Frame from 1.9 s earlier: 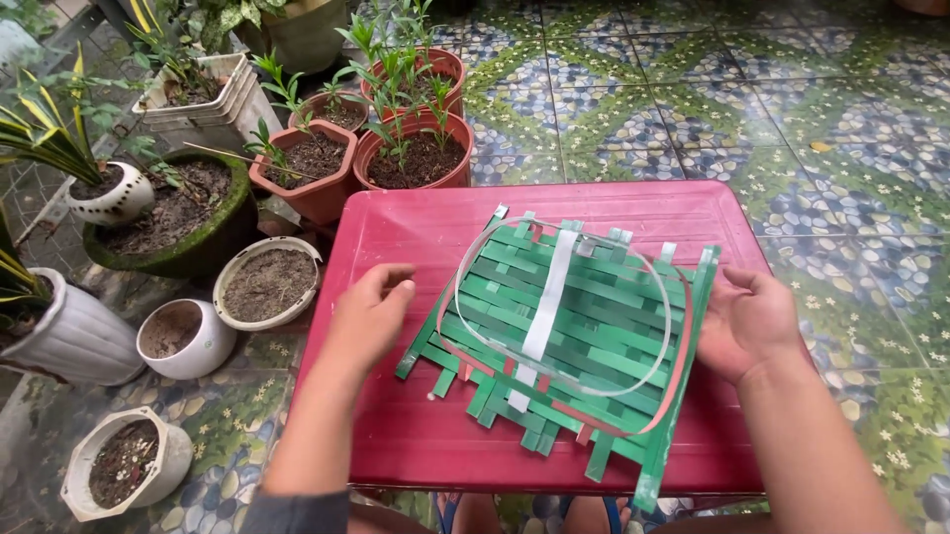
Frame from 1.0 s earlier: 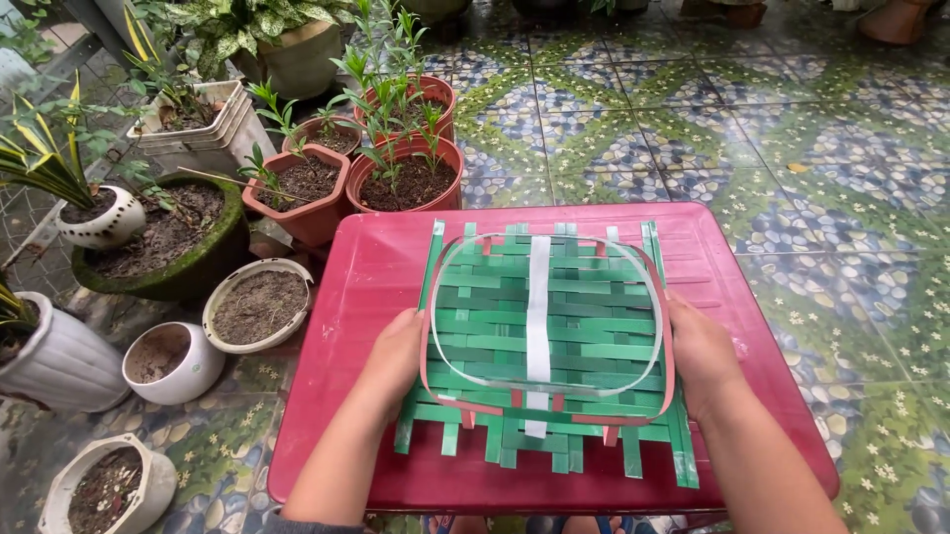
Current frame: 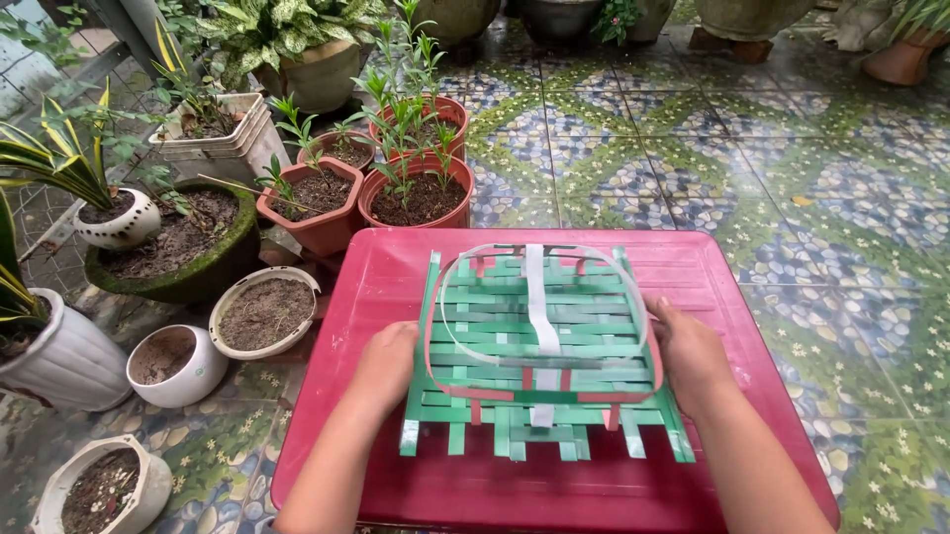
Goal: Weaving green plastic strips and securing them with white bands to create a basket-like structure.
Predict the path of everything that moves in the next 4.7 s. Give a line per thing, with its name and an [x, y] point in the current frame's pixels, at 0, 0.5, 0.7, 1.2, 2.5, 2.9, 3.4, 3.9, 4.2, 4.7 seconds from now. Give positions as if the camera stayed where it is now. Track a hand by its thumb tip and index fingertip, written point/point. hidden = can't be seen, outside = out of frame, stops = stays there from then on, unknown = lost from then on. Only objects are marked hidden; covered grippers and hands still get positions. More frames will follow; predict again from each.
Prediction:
green woven strip basket: [537, 344] [520, 348] [520, 348] [520, 348] [520, 348] [520, 348] [523, 347] [546, 294] [550, 297] [553, 300]
left hand: [420, 325]/[429, 325] [403, 327]/[405, 321] [413, 328]/[413, 322] [406, 329]/[413, 319] [337, 501]/[370, 470] [371, 307]/[374, 298] [423, 334]/[428, 326] [398, 298]/[419, 284] [407, 300]/[423, 279] [410, 305]/[427, 274]
right hand: [663, 301]/[636, 297] [660, 319]/[654, 308] [653, 320]/[646, 308] [661, 332]/[653, 306] [723, 438]/[682, 445] [717, 310]/[704, 302] [641, 345]/[637, 337] [676, 294]/[658, 284] [681, 296]/[660, 281] [684, 309]/[661, 281]

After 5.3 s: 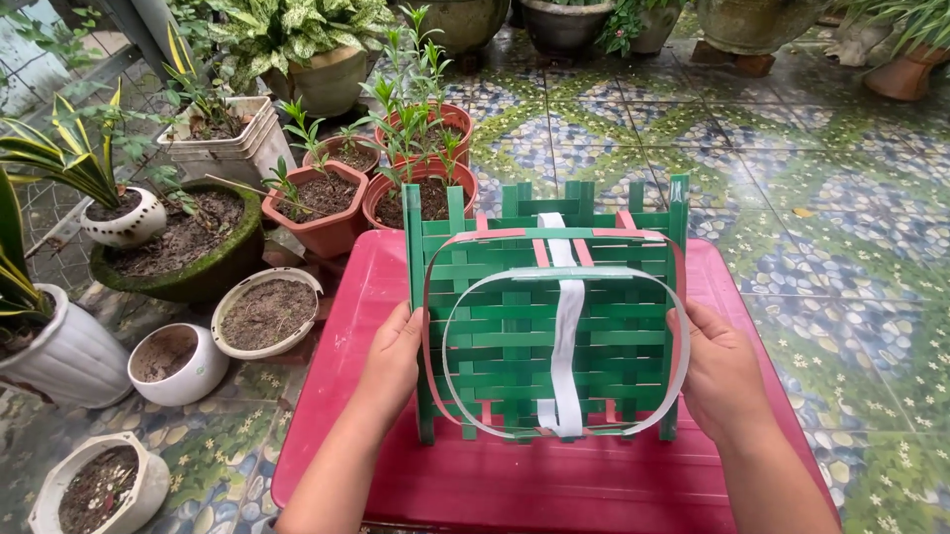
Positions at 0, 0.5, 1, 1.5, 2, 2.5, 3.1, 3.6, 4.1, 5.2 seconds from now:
green woven strip basket: [549, 319] [569, 307] [573, 320] [570, 317] [563, 314] [568, 309] [545, 260] [553, 331] [542, 329] [546, 328]
left hand: [424, 310]/[445, 302] [443, 327]/[449, 309] [437, 231]/[429, 217] [459, 236]/[446, 229] [421, 307]/[429, 286] [333, 283]/[409, 264] [375, 246]/[359, 246] [415, 283]/[405, 279] [357, 277]/[391, 280] [363, 283]/[397, 289]
right hand: [669, 310]/[651, 293] [705, 306]/[690, 286] [697, 317]/[685, 297] [695, 320]/[691, 314] [693, 311]/[670, 283] [668, 319]/[656, 313] [591, 398]/[569, 386] [785, 291]/[736, 275] [731, 294]/[717, 284] [731, 290]/[714, 282]

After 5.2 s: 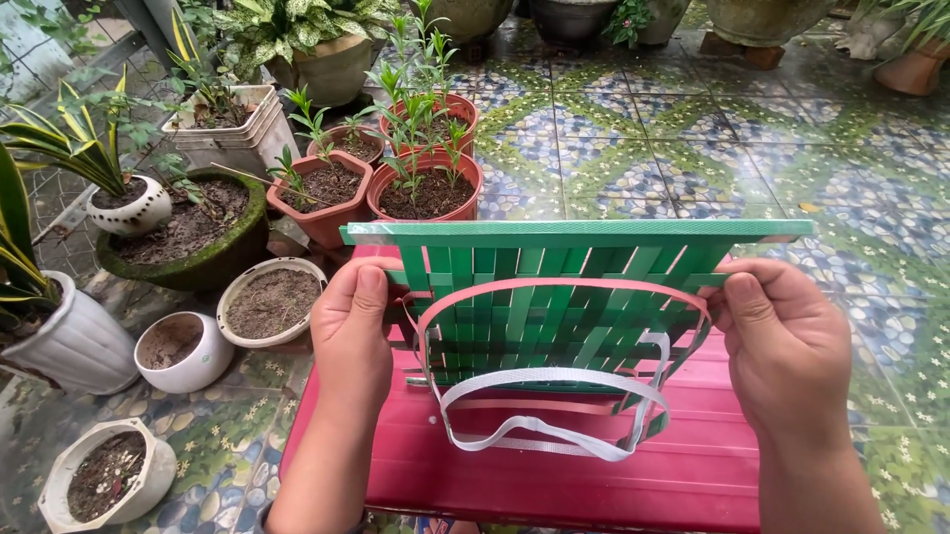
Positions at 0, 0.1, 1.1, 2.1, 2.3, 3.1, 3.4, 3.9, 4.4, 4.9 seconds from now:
green woven strip basket: [555, 314] [554, 315] [557, 313] [557, 315] [555, 313] [552, 312] [560, 319] [566, 313] [574, 321] [525, 277]
left hand: [373, 268]/[406, 276] [375, 268]/[405, 275] [378, 267]/[410, 281] [344, 227]/[383, 212] [342, 224]/[382, 217] [346, 229]/[374, 208] [404, 240]/[378, 185] [542, 238]/[530, 236] [560, 255]/[540, 246] [470, 183]/[441, 195]
right hand: [739, 279]/[722, 272] [739, 279]/[721, 271] [738, 279]/[720, 270] [816, 229]/[768, 196] [811, 230]/[763, 211] [786, 239]/[752, 209] [779, 249]/[782, 210] [778, 245]/[776, 209] [807, 252]/[798, 200] [806, 295]/[746, 285]

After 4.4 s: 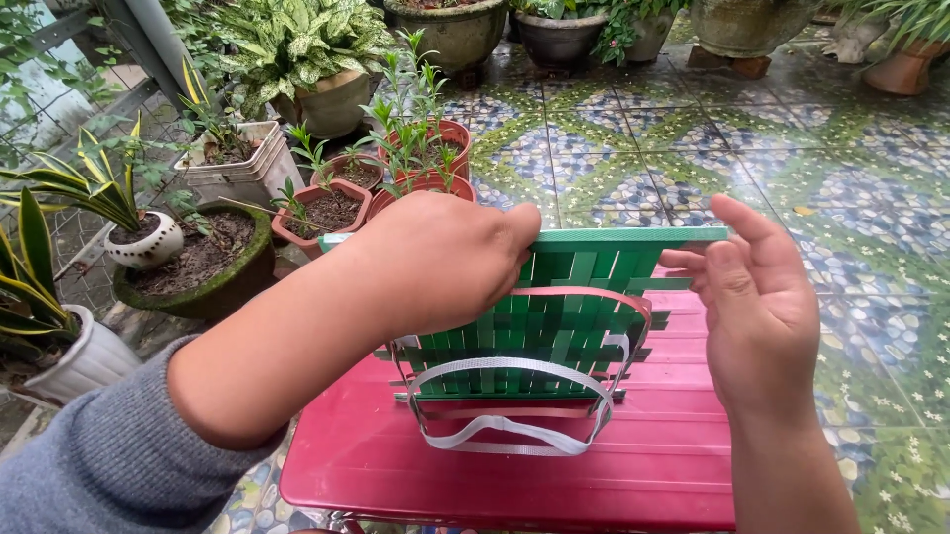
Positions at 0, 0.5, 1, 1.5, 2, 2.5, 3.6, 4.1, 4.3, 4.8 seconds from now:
green woven strip basket: [520, 316] [478, 280] [523, 332] [528, 345] [517, 361] [527, 369] [477, 249] [499, 265] [510, 299] [516, 378]
left hand: [508, 259]/[490, 252] [427, 201]/[404, 212] [415, 312]/[429, 310] [429, 326]/[443, 316] [432, 330]/[419, 334] [531, 324]/[498, 319] [543, 127]/[486, 145] [555, 131]/[514, 160] [568, 168]/[539, 193] [556, 275]/[531, 268]
right hand: [722, 247]/[717, 202] [750, 288]/[701, 283] [669, 298]/[626, 288] [642, 302]/[612, 309] [623, 341]/[622, 351] [690, 316]/[683, 308] [734, 316]/[721, 306] [742, 316]/[731, 306] [746, 316]/[732, 306] [729, 315]/[717, 305]

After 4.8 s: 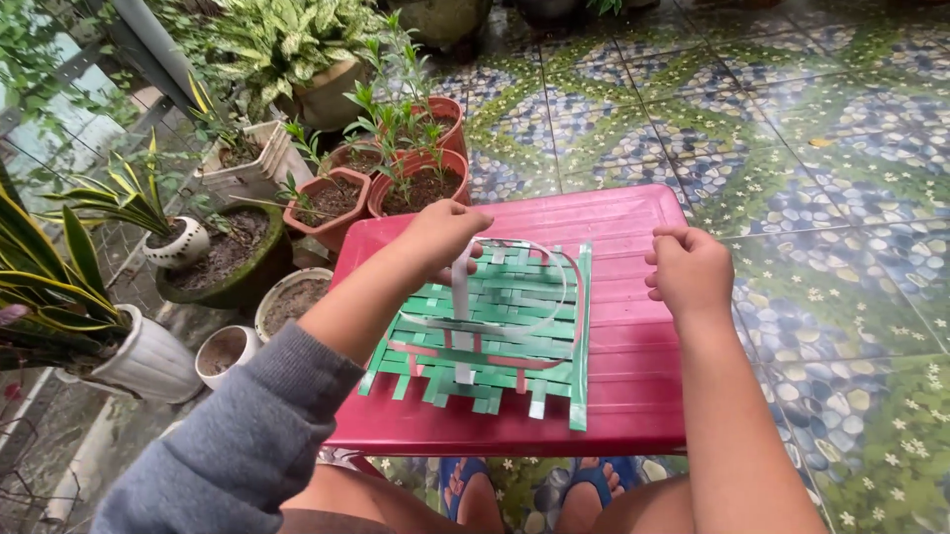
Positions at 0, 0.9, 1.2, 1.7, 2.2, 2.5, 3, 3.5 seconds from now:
green woven strip basket: [478, 323] [487, 312] [487, 312] [476, 304] [471, 289] stops
left hand: [486, 224]/[475, 222] [376, 287]/[375, 285] [392, 300]/[391, 291] [382, 288]/[399, 284] [379, 278]/[397, 274] stops
right hand: [662, 245]/[655, 238] [599, 293]/[601, 290] [588, 299]/[598, 292] [578, 277]/[579, 276] [570, 261]/[569, 264] [571, 265]/[570, 268] [571, 257]/[567, 256] [566, 253]/[563, 252]

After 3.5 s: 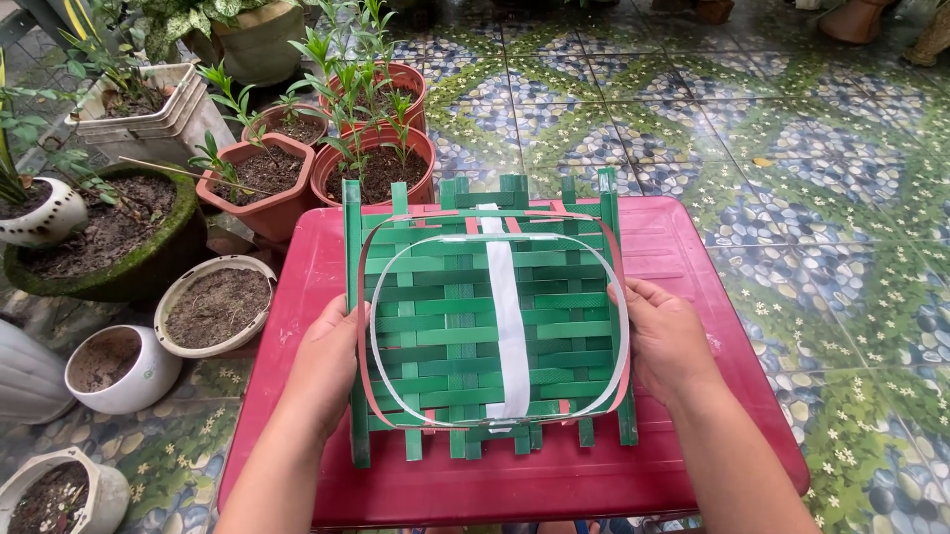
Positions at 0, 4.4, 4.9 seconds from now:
left hand: [362, 306]/[380, 298] outside unknown
right hand: [609, 282]/[598, 278] [623, 294]/[610, 286] [728, 305]/[715, 294]

